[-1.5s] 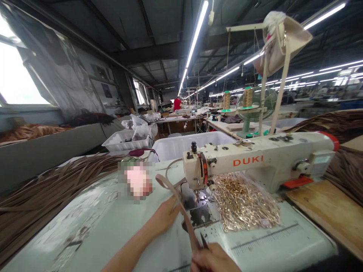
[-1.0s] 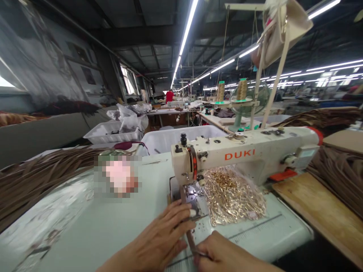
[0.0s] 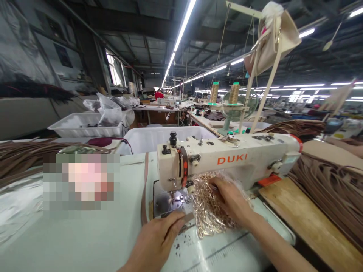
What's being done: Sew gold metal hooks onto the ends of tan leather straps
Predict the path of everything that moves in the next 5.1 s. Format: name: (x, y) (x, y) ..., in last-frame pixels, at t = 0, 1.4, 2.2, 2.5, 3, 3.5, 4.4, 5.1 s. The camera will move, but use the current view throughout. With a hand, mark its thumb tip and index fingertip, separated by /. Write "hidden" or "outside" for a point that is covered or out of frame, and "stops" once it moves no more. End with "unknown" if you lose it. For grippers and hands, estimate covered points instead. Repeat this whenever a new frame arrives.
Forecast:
tan leather strap: (143, 200) (142, 203) (141, 203) (137, 198) (148, 190) (147, 183) (174, 200) (175, 198)
gold metal hook: hidden (185, 225) (183, 233) (183, 228) (180, 232) (174, 218) (176, 208) (175, 212)
metal thread snips: hidden (204, 229) (197, 235) (198, 232) (198, 225) hidden hidden hidden
left hand: (183, 220)/(188, 220) (180, 232)/(186, 219) (178, 237)/(183, 236) (177, 230)/(181, 233) (177, 223)/(179, 229) (170, 215)/(171, 218) (171, 206)/(176, 204) (167, 205)/(179, 201)
right hand: (214, 192)/(210, 190) (194, 229)/(183, 229) (188, 237)/(187, 239) (185, 231)/(188, 238) (183, 227)/(186, 238) (183, 218)/(173, 224) (185, 208)/(176, 205) (196, 197)/(194, 201)

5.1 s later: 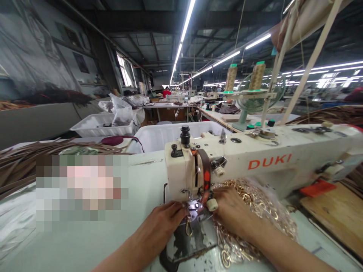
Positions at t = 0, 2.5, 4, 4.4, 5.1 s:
tan leather strap: (187, 209) (142, 193) (145, 191) (147, 193) (150, 218)
gold metal hook: (188, 227) (189, 213) (188, 210) (189, 212) hidden
left hand: (178, 217)/(193, 213) (180, 213)/(185, 212) (181, 213)/(187, 215) (180, 214)/(188, 215) (192, 251)/(196, 269)
right hand: (214, 208)/(212, 213) (200, 205)/(202, 206) (206, 205)/(201, 208) (205, 206)/(197, 205) (199, 213)/(200, 199)

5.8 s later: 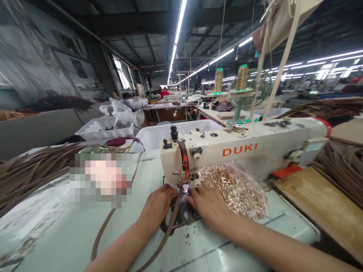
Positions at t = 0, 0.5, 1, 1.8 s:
tan leather strap: (167, 234) (165, 237) (167, 231) (192, 229)
left hand: (175, 193)/(179, 196) (170, 194)/(174, 196) (168, 204)/(174, 190) (188, 248)/(186, 207)
right hand: (188, 197)/(191, 193) (188, 198)/(185, 190) (190, 214)/(195, 201) (195, 205)/(188, 205)

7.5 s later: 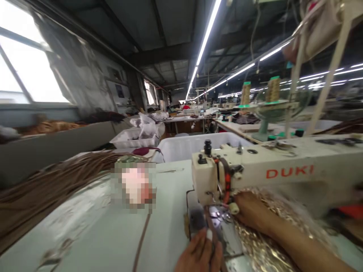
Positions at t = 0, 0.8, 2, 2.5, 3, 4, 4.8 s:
right hand: (229, 208)/(229, 206) (235, 210)/(236, 211) unknown

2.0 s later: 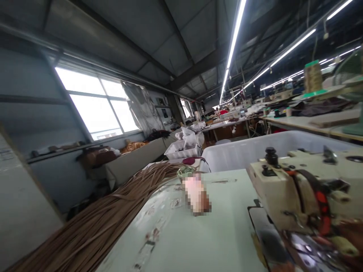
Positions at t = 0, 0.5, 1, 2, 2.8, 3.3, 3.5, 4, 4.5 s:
tan leather strap: hidden hidden (300, 265) outside outside outside outside outside (307, 271)

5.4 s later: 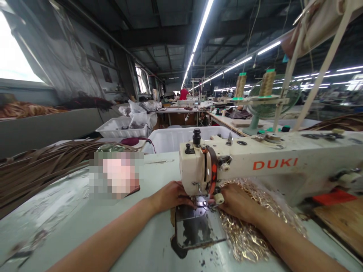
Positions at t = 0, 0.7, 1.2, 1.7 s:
tan leather strap: (193, 202) (167, 179) (169, 176) (181, 230)
left hand: (195, 205)/(201, 198) (182, 214)/(194, 203) (186, 211)/(193, 209) (180, 258)/(197, 209)
right hand: (219, 201)/(219, 203) (214, 203)/(217, 205) (211, 203)/(215, 203) (211, 204)/(215, 203)

